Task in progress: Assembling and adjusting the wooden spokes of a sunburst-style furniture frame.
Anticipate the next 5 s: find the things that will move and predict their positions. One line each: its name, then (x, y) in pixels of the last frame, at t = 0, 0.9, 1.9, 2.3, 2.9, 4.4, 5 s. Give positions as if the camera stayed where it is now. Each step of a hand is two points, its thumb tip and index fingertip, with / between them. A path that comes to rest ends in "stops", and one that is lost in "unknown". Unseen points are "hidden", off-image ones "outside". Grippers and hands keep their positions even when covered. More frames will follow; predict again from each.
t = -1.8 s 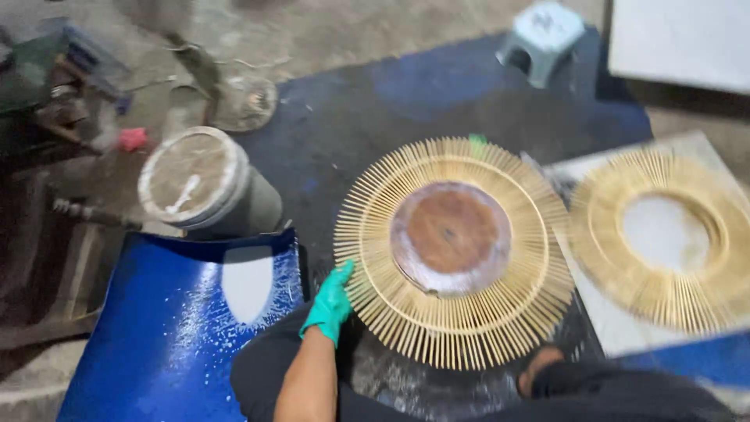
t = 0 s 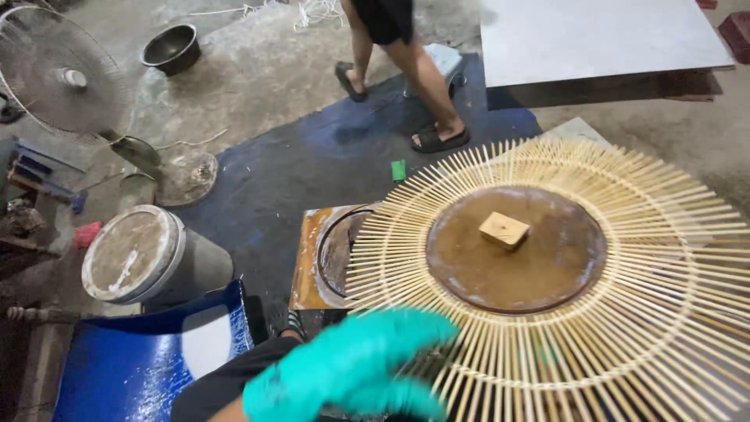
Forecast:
bamboo sunburst frame with wooden center disc: (516, 249) (319, 227) (345, 259) (353, 254) stops
long dark metal file: hidden (583, 269) (514, 323) (506, 351) (506, 349) (502, 341) (504, 341)
left hand: (439, 393)/(455, 331) (328, 221)/(312, 212) (369, 286)/(325, 246) (369, 292)/(331, 248) (365, 296)/(336, 245) (365, 287)/(345, 238) (370, 283)/(347, 237)
right hand: (557, 390)/(527, 385) (610, 250)/(561, 247) (507, 292)/(506, 279) (506, 316)/(500, 314) (498, 314)/(492, 312) stops

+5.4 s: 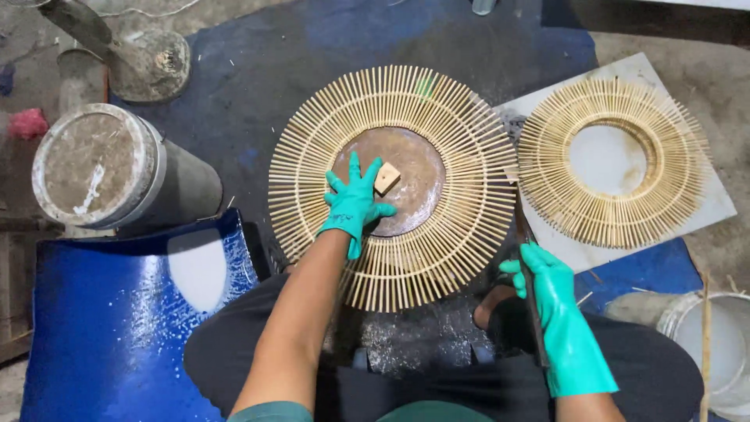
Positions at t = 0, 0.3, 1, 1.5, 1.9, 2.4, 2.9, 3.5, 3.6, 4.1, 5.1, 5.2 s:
long dark metal file: (530, 275) (529, 279) (531, 275) (535, 275) (534, 272) (536, 276) (522, 302) (499, 307) (503, 306) (515, 303) (524, 284) (527, 293)
left hand: (395, 219)/(378, 164) (401, 210)/(377, 159) (398, 217)/(385, 162) (407, 211)/(378, 160) (404, 213)/(380, 159) (403, 205)/(373, 155) (409, 194)/(361, 156) (406, 191)/(355, 161) (407, 194)/(354, 162) (414, 203)/(367, 164) stops
right hand: (528, 253)/(521, 250) (523, 254)/(517, 248) (534, 253)/(526, 250) (534, 249)/(527, 244) (532, 249)/(527, 242) (532, 253)/(527, 245) (520, 270)/(507, 275) (503, 274)/(491, 278) (506, 272)/(496, 274) (518, 268)/(509, 264) (524, 253)/(519, 247) (523, 251)/(518, 245)

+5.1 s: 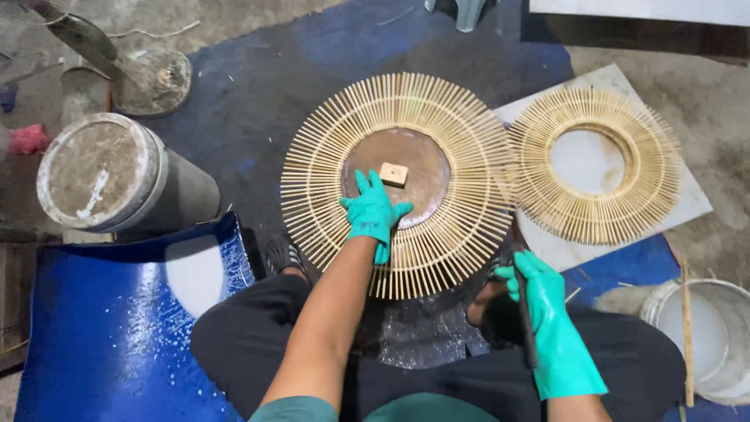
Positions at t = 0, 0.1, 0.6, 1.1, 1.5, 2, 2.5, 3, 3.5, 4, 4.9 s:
long dark metal file: (523, 291) (526, 300) (529, 298) (534, 312) (529, 311) (528, 299) (518, 314) (528, 307) (517, 301) (522, 301) (525, 298)
left hand: (411, 215)/(368, 173) (411, 213)/(368, 174) (412, 214)/(369, 172) (412, 214)/(371, 173) (411, 215)/(373, 174) (415, 216)/(376, 175) (423, 215)/(374, 181) (421, 221)/(377, 182) stops
right hand: (522, 260)/(517, 255) (521, 258)/(515, 254) (519, 271)/(515, 265) (525, 287)/(522, 278) (522, 290)/(520, 280) (528, 253)/(523, 249) (521, 283)/(514, 277) (522, 278)/(516, 270) (524, 275)/(520, 269) (521, 277)/(511, 276) (522, 271)/(519, 265)

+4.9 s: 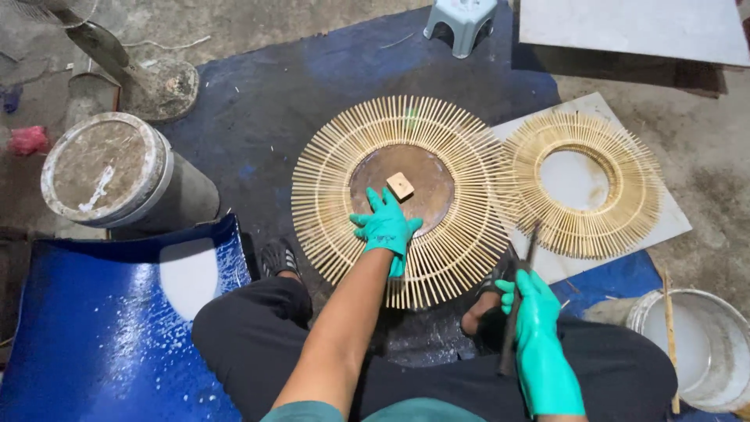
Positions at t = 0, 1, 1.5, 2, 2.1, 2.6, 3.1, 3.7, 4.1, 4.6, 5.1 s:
long dark metal file: (520, 298) (528, 292) (532, 307) (536, 307) (528, 296) (503, 320) (530, 309) (528, 300) (533, 318) (530, 296) (528, 310)
right hand: (518, 271)/(515, 266) (524, 269)/(522, 263) (532, 274)/(528, 269) (528, 271)/(524, 265) (525, 273)/(524, 266) (506, 289)/(494, 293) (526, 284)/(516, 284) (527, 278)/(521, 273) (522, 277)/(519, 270) (524, 275)/(517, 270) (527, 277)/(524, 271)

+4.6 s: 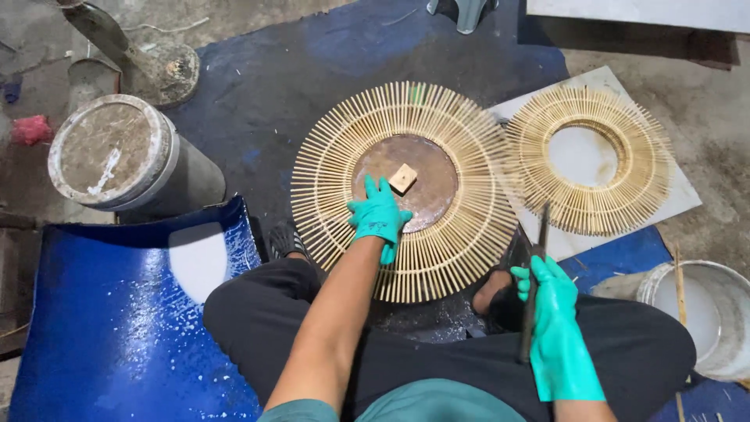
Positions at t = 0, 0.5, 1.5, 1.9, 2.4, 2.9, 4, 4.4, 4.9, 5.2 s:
bamboo sunburst frame with wooden center disc: (405, 184) (408, 180) (407, 186) (403, 185) (403, 186) (398, 180) (394, 188) (392, 187) (389, 190) (385, 184)
left hand: (415, 215)/(381, 176) (425, 208)/(381, 176) (417, 215)/(380, 176) (411, 219)/(380, 175) (414, 217)/(377, 173) (403, 217)/(375, 169) (395, 222)/(375, 171) (406, 216)/(369, 171) (407, 210)/(362, 171) (404, 209)/(360, 171)

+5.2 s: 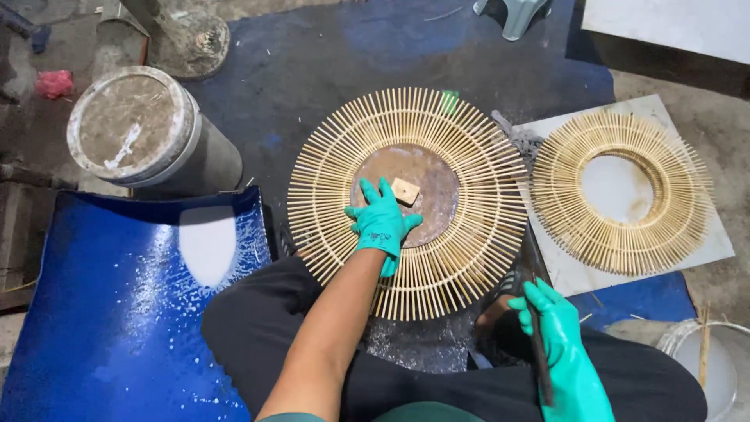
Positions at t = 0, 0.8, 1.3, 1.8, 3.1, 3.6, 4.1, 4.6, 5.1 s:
long dark metal file: (537, 328) (545, 306) (543, 310) (548, 318) (555, 311) (548, 298) (548, 292) (530, 302) (536, 304)
left hand: (422, 225)/(381, 180) (414, 229)/(387, 173) (408, 231)/(394, 172) (408, 235)/(398, 175) (404, 235)/(398, 174) (402, 229)/(391, 178) (411, 229)/(394, 177) (408, 233)/(384, 194) (416, 243)/(401, 219)
right hand: (533, 291)/(529, 283) (539, 283)/(544, 274) (540, 282)/(540, 272) (541, 280)/(540, 271) (548, 289)/(546, 277) (545, 281)/(548, 270) (541, 271)/(544, 261) (529, 266)/(530, 258) (531, 281)/(526, 276)

